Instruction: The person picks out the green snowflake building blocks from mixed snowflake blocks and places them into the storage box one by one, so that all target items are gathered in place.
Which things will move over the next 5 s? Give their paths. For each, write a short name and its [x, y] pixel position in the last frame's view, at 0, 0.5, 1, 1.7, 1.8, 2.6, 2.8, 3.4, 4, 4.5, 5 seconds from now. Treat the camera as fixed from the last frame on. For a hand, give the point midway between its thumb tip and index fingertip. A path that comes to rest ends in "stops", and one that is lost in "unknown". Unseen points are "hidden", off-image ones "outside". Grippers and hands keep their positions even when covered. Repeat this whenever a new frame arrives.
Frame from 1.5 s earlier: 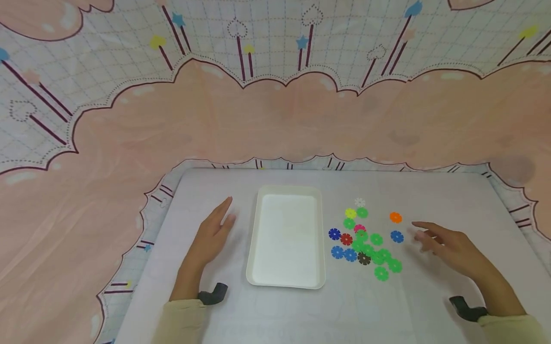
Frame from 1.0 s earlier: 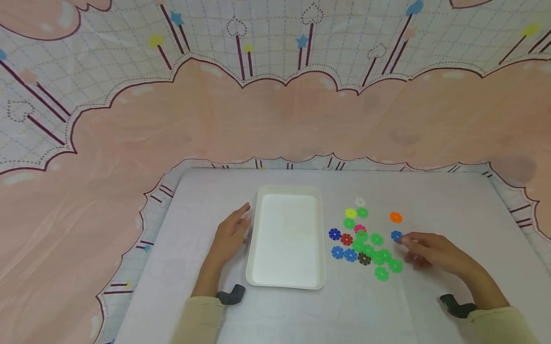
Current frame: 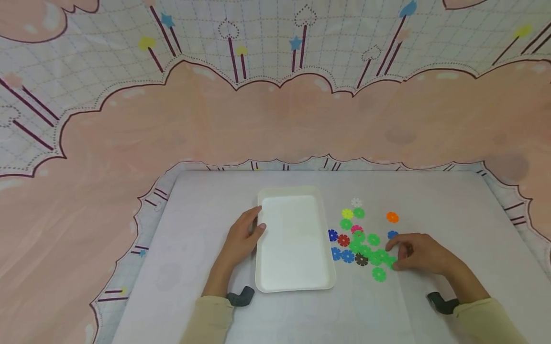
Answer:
green snowflake block: [392, 262] [391, 258] [395, 259] [395, 253] [394, 252] [378, 238] [366, 234] [341, 224] [316, 218] [297, 217] [281, 214]
right hand: [383, 260] [384, 258] [390, 258] [391, 250] [391, 249] [373, 233] [361, 230] [334, 220] [311, 214] [292, 214] [277, 212]

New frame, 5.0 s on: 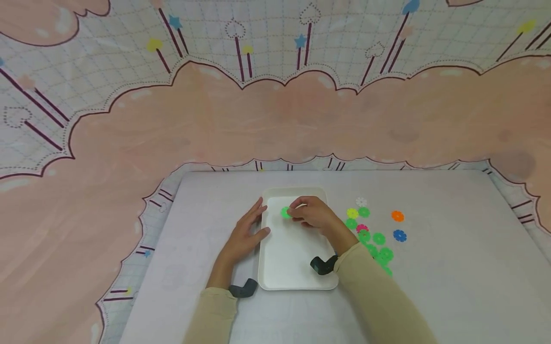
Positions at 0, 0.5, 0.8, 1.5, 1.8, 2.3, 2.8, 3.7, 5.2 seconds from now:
right hand: [282, 211] [276, 209] [276, 209] [277, 209] [277, 210] [276, 211] [277, 210] [277, 210] [358, 242]

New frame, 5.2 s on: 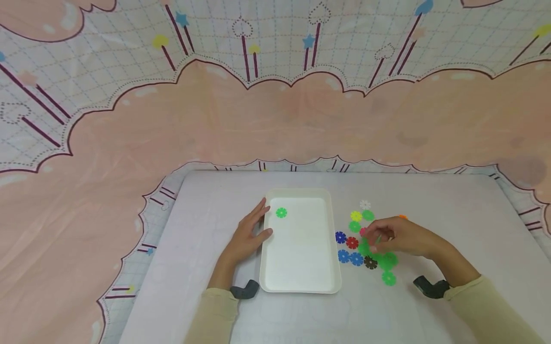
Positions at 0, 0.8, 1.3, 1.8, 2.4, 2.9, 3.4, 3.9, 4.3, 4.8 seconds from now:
green snowflake block: [389, 278] [389, 278] [389, 281] [384, 263] [384, 265] [385, 264] [386, 258] [378, 249] [367, 238] [352, 226]
right hand: [362, 245] [378, 269] [379, 276] [376, 261] [376, 263] [383, 262] [384, 257] [371, 244] [359, 236] [346, 223]

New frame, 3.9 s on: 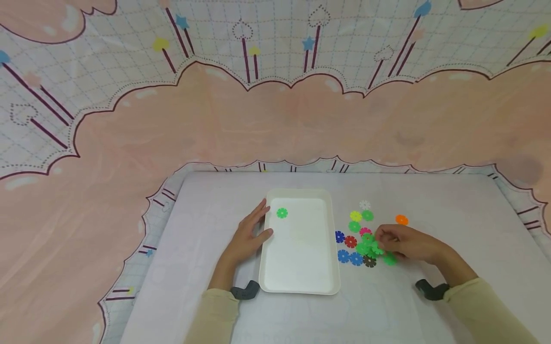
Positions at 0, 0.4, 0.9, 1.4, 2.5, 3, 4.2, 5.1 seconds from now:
green snowflake block: [378, 248] [367, 239] [352, 226] [327, 215] [283, 217] [283, 222] stops
right hand: [371, 244] [359, 236] [346, 224] [321, 212] [281, 215] stops

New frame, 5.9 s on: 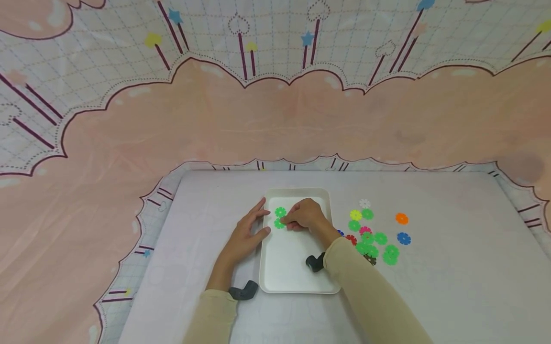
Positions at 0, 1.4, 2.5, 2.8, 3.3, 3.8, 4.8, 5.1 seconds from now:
right hand: [280, 219] [304, 211] [364, 209] [364, 211] [363, 213] [363, 214] [361, 213] [357, 214]

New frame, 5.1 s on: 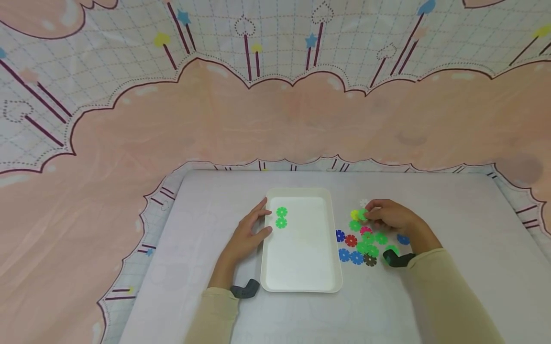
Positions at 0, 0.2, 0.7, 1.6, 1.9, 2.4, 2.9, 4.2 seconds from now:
green snowflake block: [363, 215] [359, 213] [346, 209] [313, 210] [304, 211] [298, 208] [295, 210] [292, 212]
right hand: [358, 214] [354, 213] [340, 209] [306, 208] [298, 209] [292, 207] [291, 208] [290, 212]

